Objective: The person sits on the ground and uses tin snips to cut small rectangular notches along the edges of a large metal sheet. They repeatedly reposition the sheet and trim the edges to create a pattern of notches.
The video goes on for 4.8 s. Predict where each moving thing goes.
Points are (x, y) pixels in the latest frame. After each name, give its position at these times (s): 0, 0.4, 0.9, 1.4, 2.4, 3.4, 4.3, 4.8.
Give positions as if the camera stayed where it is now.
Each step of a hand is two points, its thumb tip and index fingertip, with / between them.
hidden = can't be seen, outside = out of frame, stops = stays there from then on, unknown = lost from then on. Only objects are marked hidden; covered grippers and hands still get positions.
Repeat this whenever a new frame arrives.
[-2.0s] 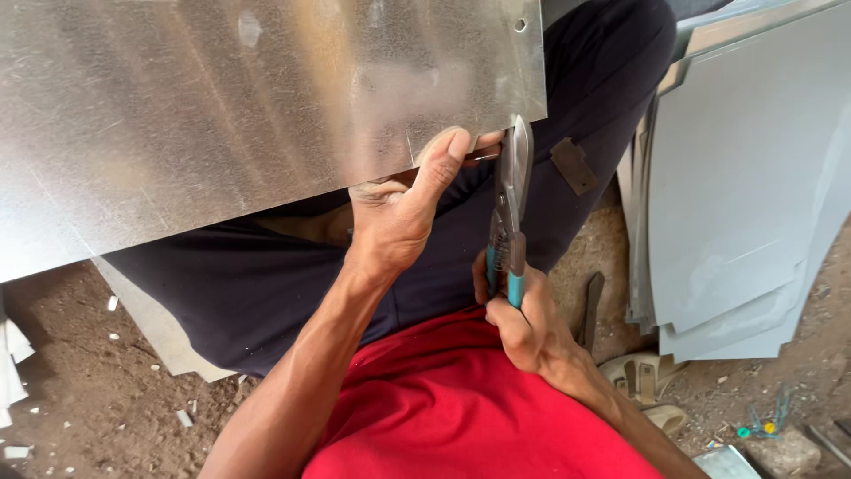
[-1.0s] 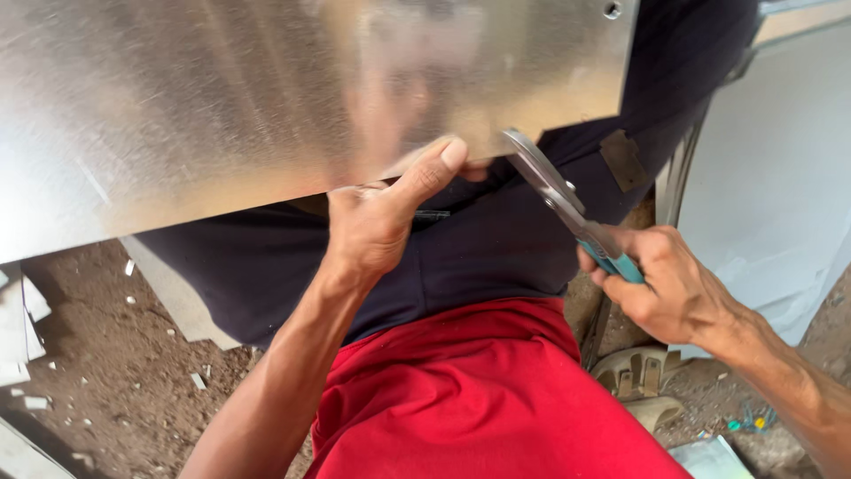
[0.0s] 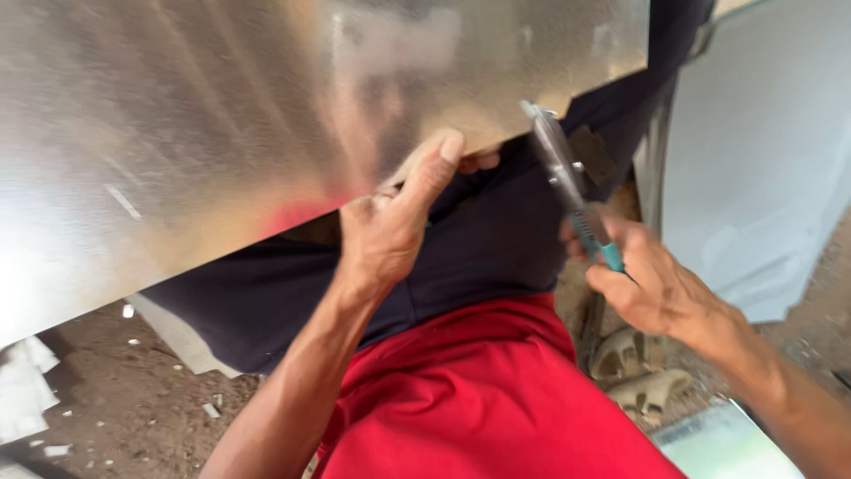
large shiny metal sheet: (266, 120) (253, 133) (261, 117) (228, 101) (207, 106) (182, 106) (182, 150) (189, 150)
tin snips with teal handles: (569, 189) (571, 190) (509, 202) (560, 231) (557, 239) (541, 223) (490, 225) (515, 178)
left hand: (453, 153)/(475, 145) (441, 159)/(451, 139) (485, 142)/(484, 115) (549, 118)/(540, 102) (513, 120)/(538, 96) (534, 94)/(566, 59) (266, 204)/(300, 182) (292, 199)/(323, 174)
right hand: (596, 276)/(574, 251) (615, 255)/(615, 248) (481, 314)/(470, 288) (565, 294)/(558, 279) (551, 308)/(542, 298) (544, 292)/(535, 286) (532, 301)/(493, 259) (574, 236)/(572, 228)

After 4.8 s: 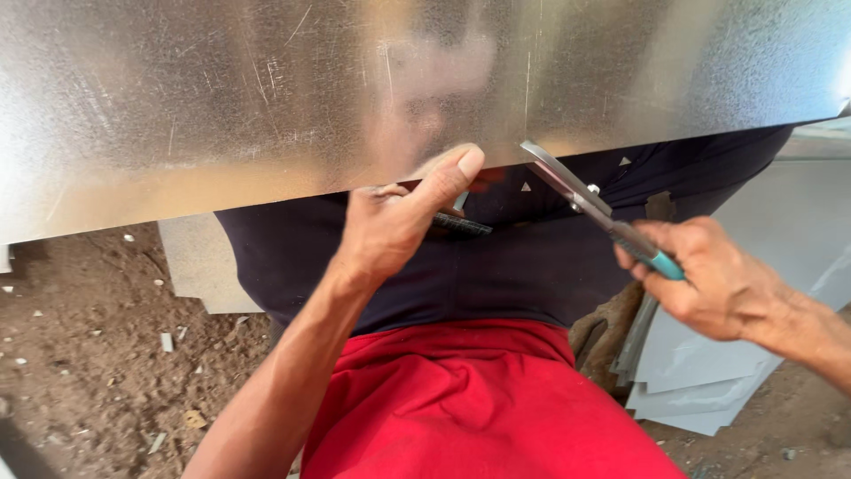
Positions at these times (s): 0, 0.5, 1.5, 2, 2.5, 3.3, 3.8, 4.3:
large shiny metal sheet: (379, 93) (355, 104) (328, 99) (230, 156) (210, 181) (261, 149) (260, 131) (237, 151)
tin snips with teal handles: (601, 216) (583, 211) (616, 240) (489, 267) (433, 217) (498, 208) (562, 242) (580, 285)
left hand: (464, 168)/(480, 157) (583, 144)/(582, 115) outside/(7, 261) (320, 187)/(339, 152) (259, 241)/(287, 208) (464, 173)/(468, 138) (483, 130)/(480, 107) (353, 255)/(316, 254)
right hand: (648, 279)/(642, 272) (533, 310)/(522, 279) (585, 298)/(574, 280) (532, 335)/(497, 298) (496, 270)/(474, 244) (481, 309)/(475, 297) (597, 282)/(604, 267) (454, 240)/(454, 222)

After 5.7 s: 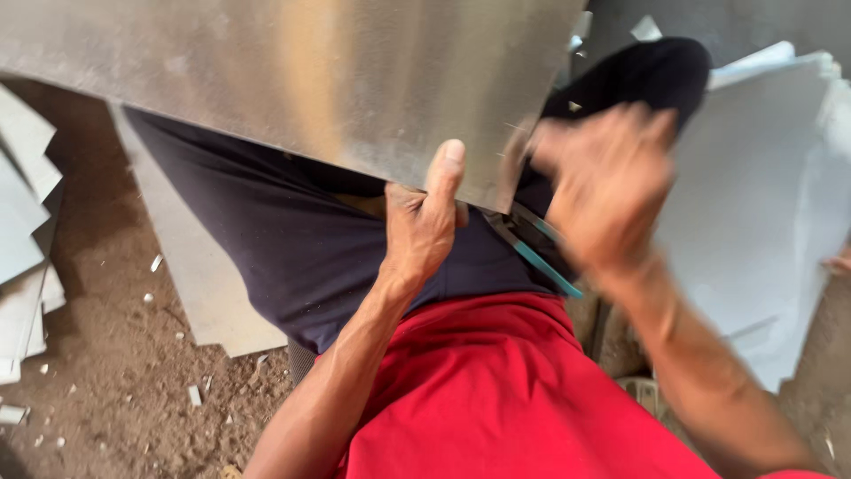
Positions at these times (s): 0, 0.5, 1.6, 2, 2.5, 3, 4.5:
large shiny metal sheet: (332, 80) (303, 69) (328, 60) (330, 45) (330, 45) (330, 45) (424, 94)
tin snips with teal handles: (528, 243) (528, 243) (512, 228) (535, 263) (573, 335) (586, 284) (575, 225)
left hand: (459, 151)/(468, 174) (453, 155)/(463, 184) (388, 143)/(406, 172) (503, 241)/(542, 277) (545, 298)/(573, 316) (570, 254)/(598, 259) (559, 142)/(564, 141)
right hand: (556, 148)/(539, 144) (581, 155)/(570, 140) (562, 290)/(577, 275) (561, 361)/(581, 362) (606, 315)/(599, 294) (656, 386)/(557, 291) (571, 292)/(552, 285)

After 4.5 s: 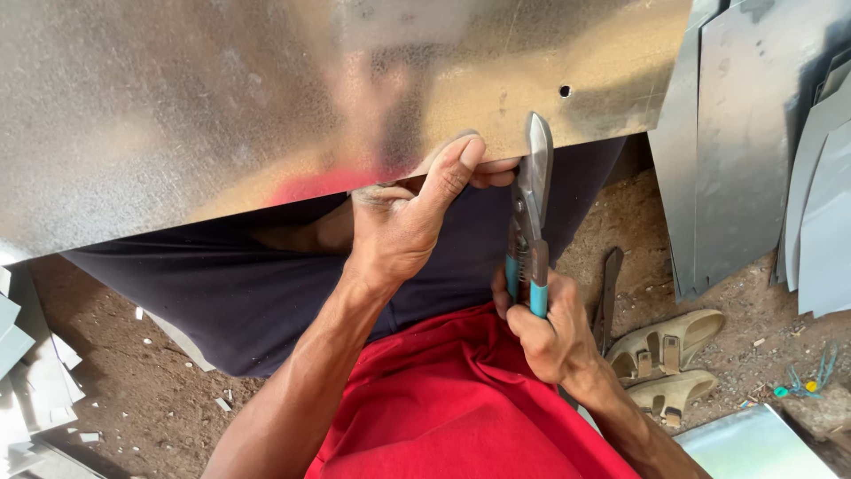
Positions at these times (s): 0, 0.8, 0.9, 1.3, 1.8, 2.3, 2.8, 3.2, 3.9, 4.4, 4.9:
large shiny metal sheet: (306, 100) (74, 172) (57, 183) (1, 221) outside outside outside outside outside (81, 107) (227, 70)
tin snips with teal handles: (531, 220) (338, 278) (300, 275) (284, 273) (259, 289) (233, 273) (407, 283) (270, 290) (221, 235) (437, 215) (487, 176)
small rectangular metal offcut: hidden hidden hidden hidden (120, 335) (118, 317) hidden hidden hidden hidden hidden
left hand: (467, 153)/(484, 140) (94, 331)/(109, 319) (101, 333)/(122, 323) (73, 347)/(98, 331) (112, 341)/(136, 343) (139, 345)/(158, 343) (38, 364)/(28, 341) outside outside (323, 149)/(324, 139) (440, 107)/(444, 92)
right hand: (520, 312)/(503, 299) (413, 342)/(367, 292) (380, 344)/(340, 292) (356, 340)/(342, 306) (323, 331)/(324, 319) (322, 317)/(327, 305) (444, 302)/(438, 301) (366, 309)/(328, 288) (324, 226)/(327, 208) (453, 312)/(420, 264) (471, 275)/(446, 232)

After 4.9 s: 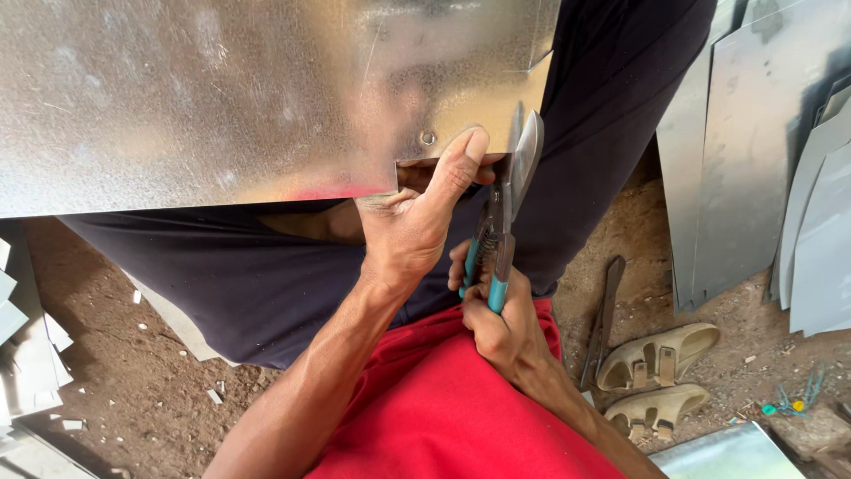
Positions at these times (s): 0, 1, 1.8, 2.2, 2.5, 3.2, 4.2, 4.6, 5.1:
large shiny metal sheet: (273, 100) (79, 197) outside outside outside outside (196, 33) (234, 84) (331, 106)
tin snips with teal handles: (503, 216) (395, 241) (428, 288) (448, 296) stops
small dark notched metal template: (473, 112) (473, 112) (473, 112) (473, 112) (473, 112) (473, 112) (473, 112) (527, 134) (600, 164)
narrow shiny metal offcut: hidden (241, 241) (171, 296) hidden hidden hidden hidden hidden hidden
left hand: (472, 152)/(475, 137) (203, 295)/(205, 264) (148, 296)/(162, 295) outside (274, 278)/(286, 279) outside (256, 195)/(291, 235) (473, 142)/(581, 63) (469, 164)/(558, 117)
right hand: (477, 309)/(456, 264) (447, 302)/(430, 282) (470, 315)/(464, 292) (399, 277)/(390, 260) (333, 326)/(324, 289) (390, 231)/(388, 239) (706, 125)/(689, 121) (496, 186)/(486, 169) (607, 184)/(620, 168)

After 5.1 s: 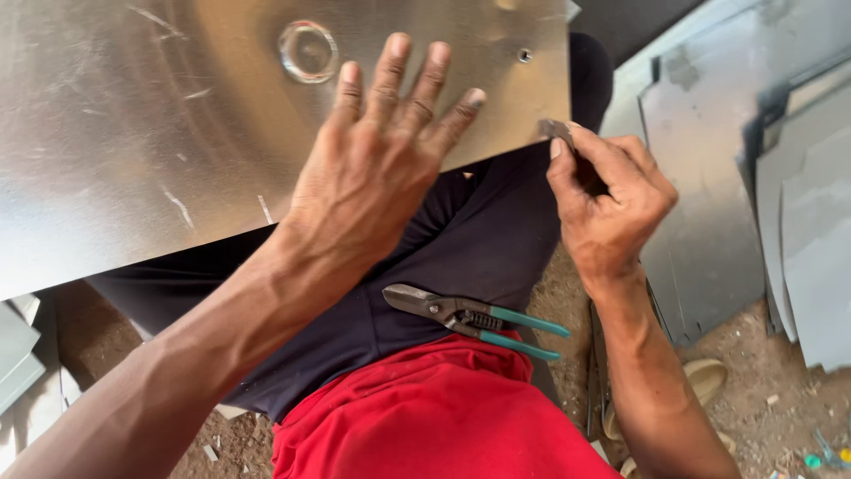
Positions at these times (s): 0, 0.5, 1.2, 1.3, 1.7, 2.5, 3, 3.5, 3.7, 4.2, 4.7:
large shiny metal sheet: (259, 113) (281, 113) (287, 134) (284, 137) (301, 121) (174, 226) (145, 254) (230, 154) (263, 155) (270, 149) (231, 149)
tin snips with teal handles: (463, 315) (463, 315) (463, 315) (463, 315) (483, 286) (359, 248) (394, 223) (477, 232) (481, 225) (475, 225) (449, 187)
small dark notched metal template: (558, 134) (628, 145) (607, 161) (591, 158) (536, 147) stops
left hand: (411, 151)/(483, 88) (410, 164)/(472, 103) (413, 169)/(474, 108) (428, 169)/(490, 101) (455, 134)/(460, 110) (246, 309)/(268, 293) (176, 328)/(186, 284) (395, 162)/(407, 148) (409, 157)/(421, 140) (418, 165)/(419, 153) (394, 166)/(410, 165)
right hand: (552, 147)/(564, 128) (639, 166)/(618, 141) (582, 139)/(576, 154) (557, 168)/(559, 163) (532, 316)/(535, 278) (428, 301)/(389, 269) (453, 256)/(460, 245) (473, 325)/(442, 278) (470, 307)/(444, 262) (458, 283)/(444, 270) (421, 252)/(425, 256)

